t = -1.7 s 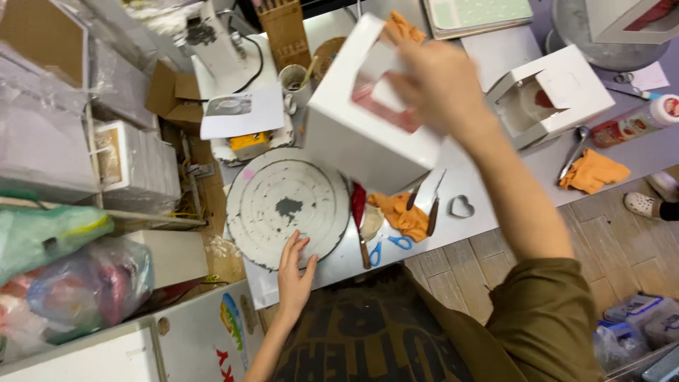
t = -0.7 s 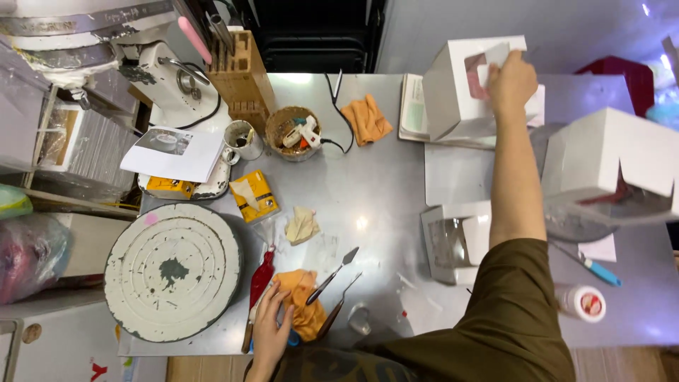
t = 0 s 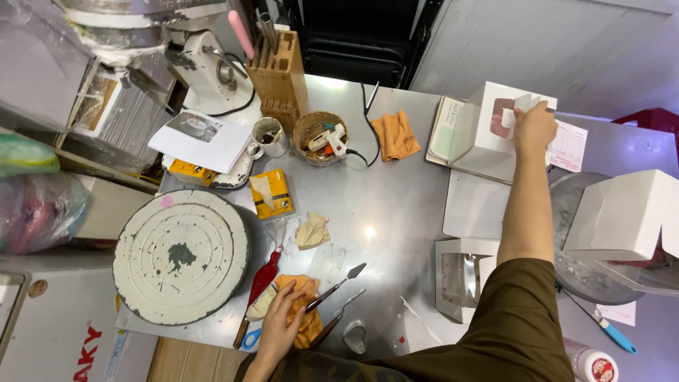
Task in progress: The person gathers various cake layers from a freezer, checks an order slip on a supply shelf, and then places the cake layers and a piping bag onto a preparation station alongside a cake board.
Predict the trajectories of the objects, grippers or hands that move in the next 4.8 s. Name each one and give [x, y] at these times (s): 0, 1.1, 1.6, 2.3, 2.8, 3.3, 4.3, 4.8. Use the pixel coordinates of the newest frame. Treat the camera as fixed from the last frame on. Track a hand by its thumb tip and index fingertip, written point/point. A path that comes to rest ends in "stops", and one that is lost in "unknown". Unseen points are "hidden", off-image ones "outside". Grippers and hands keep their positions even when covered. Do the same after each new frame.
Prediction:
left hand: [303, 308]/[303, 292] outside outside outside unknown
right hand: [515, 111]/[538, 110] outside outside outside unknown

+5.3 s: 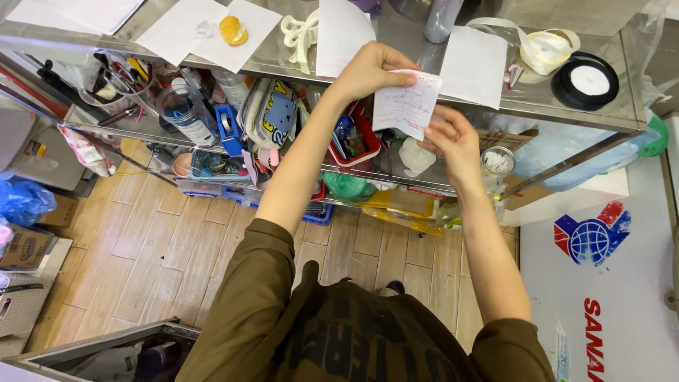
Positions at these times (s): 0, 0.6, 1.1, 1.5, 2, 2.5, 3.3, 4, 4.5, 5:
paper order slip: [406, 104] [414, 114] [413, 115] [410, 119] [408, 95] outside hidden hidden hidden hidden
left hand: [412, 82]/[415, 71] [421, 86]/[425, 80] [425, 78]/[425, 76] [421, 85]/[425, 81] [402, 45]/[414, 20] [380, 41]/[376, 20] outside outside outside outside
right hand: [428, 131]/[432, 112] [436, 141]/[430, 142] [436, 140]/[429, 144] [432, 144]/[425, 148] [444, 107]/[434, 106] [465, 168]/[453, 142] outside outside outside outside

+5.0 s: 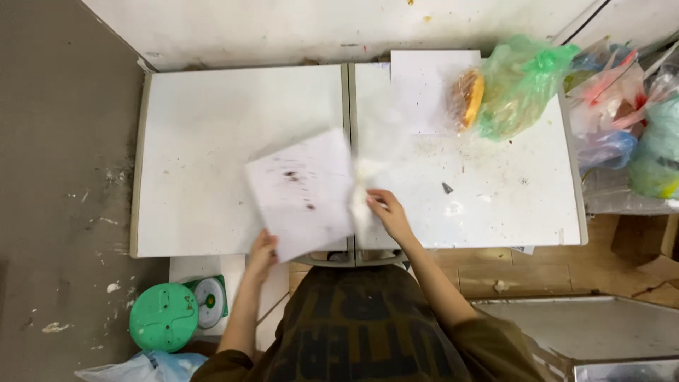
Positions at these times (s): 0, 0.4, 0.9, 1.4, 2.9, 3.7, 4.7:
crumb-stained white cake board: [302, 193] [215, 202] stops
piping bag of white cream: [366, 175] [168, 208] stops
small metal piping tip: [447, 188] [449, 190] [553, 131] [542, 105] [327, 171] [319, 168] [319, 168]
clean white cake board: [430, 91] [430, 91] [430, 91] [431, 103] [213, 150] stops
wrapped bread roll: [469, 99] [469, 99] [469, 99] [464, 106] [220, 147] stops
green plastic bag of food: [520, 87] [520, 87] [520, 87] [511, 92] [274, 126] stops
white chest freezer lid: [467, 157] [467, 157] [467, 157] [467, 157] [467, 157] [452, 149] [486, 60]
left hand: [277, 238]/[278, 229] [182, 228]/[171, 224] [382, 152]/[374, 141] [418, 134]/[406, 136] [320, 223]/[323, 218] [407, 269]/[393, 258] [504, 131]/[501, 95]
right hand: [370, 201]/[372, 193] [436, 196]/[450, 188] [561, 122]/[556, 125] [563, 82]/[550, 87] [324, 176]/[323, 166] [508, 308]/[506, 300] [525, 316]/[520, 310]

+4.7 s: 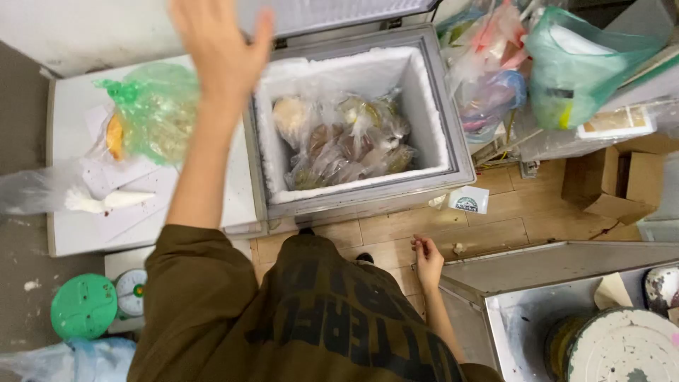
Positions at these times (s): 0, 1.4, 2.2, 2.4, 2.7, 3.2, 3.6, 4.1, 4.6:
white chest freezer lid: [339, 11] outside stops
tied clear bag of chocolate cake layers: [355, 161] [330, 128] [333, 140] [328, 137] [339, 116] [389, 101] [336, 101] [352, 125] [383, 92]
left hand: [275, 32]/outside [261, 166]/[251, 156] [308, 186]/[297, 175] [302, 173]/[295, 165] [316, 120]/[314, 110] [358, 101]/[368, 88] [326, 109]/[307, 86] [274, 151]/[268, 148] [284, 202]/[276, 200]
right hand: [419, 242]/[416, 238] [352, 120]/[361, 105] [347, 136]/[360, 116] [349, 131]/[362, 113] [367, 103]/[366, 88] [437, 80]/[439, 61] [380, 81]/[379, 52] [366, 81]/[371, 65] [317, 146]/[301, 130]

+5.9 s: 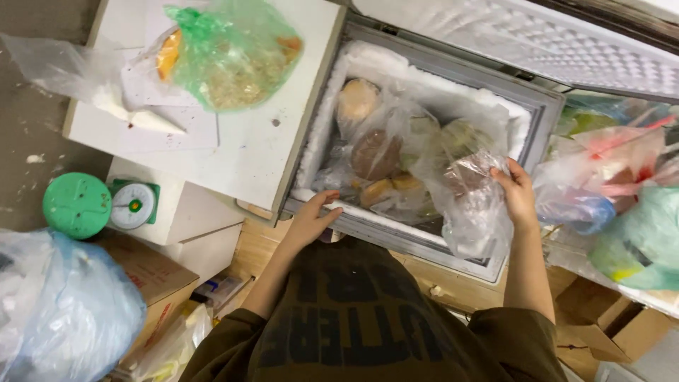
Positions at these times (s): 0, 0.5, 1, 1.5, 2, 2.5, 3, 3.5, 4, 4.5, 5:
piping bag of white cream: [108, 101] [108, 101] [108, 101] [108, 101] [108, 101] [108, 101] [108, 101] [108, 101] [108, 101] [89, 75] [112, 69]
open clear bag of cake layers: [467, 180] [391, 167] [402, 181] [373, 245] [305, 231] [273, 207] [297, 191] [299, 184] stops
round chocolate cake layer: [469, 175] [440, 179] [402, 185] [377, 214] [320, 210] [272, 194] [188, 140] [186, 130] [197, 122] stops
left hand: [343, 211]/[338, 189] [364, 198]/[360, 171] [346, 209]/[298, 144] [356, 244]/[362, 222] [304, 234]/[312, 204] [270, 217]/[265, 185] [163, 159]/[156, 137] [178, 147]/[180, 133] [201, 159]/[203, 120] [132, 121]/[113, 109] [211, 150]/[202, 120]
right hand: [492, 172]/[493, 160] [440, 166]/[421, 157] [416, 214]/[419, 190] [395, 239]/[398, 217] [339, 235]/[344, 216] [315, 221]/[326, 206] [327, 211]/[339, 200] [329, 208]/[343, 200] stops

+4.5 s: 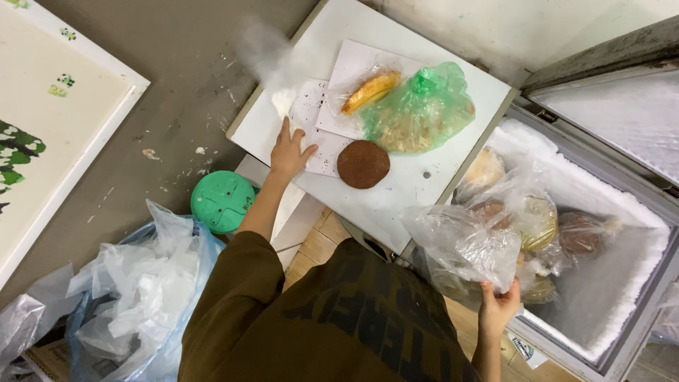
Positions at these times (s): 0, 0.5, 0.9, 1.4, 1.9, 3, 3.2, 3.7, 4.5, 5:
open clear bag of cake layers: [465, 249] [466, 251] [512, 253] [492, 221] [500, 234] [649, 236] [642, 251] [542, 215] [466, 230] [466, 230]
round chocolate cake layer: [363, 164] [358, 163] [349, 156] stops
left hand: [317, 149]/[303, 134] [368, 189]/[372, 161] [414, 227]/[427, 191] [486, 244]/[493, 233] [507, 241]/[508, 233] [653, 261]/[671, 255] [665, 295]/outside [587, 253]/[589, 254] [564, 280]/[566, 273] [586, 264]/[595, 266]
right hand: [484, 278]/[497, 273] [488, 282]/[504, 276] [547, 282]/[534, 290] [511, 263]/[535, 241] [605, 311]/[542, 288] outside outside [556, 257]/[604, 234] [646, 362]/[660, 360] [669, 369]/outside

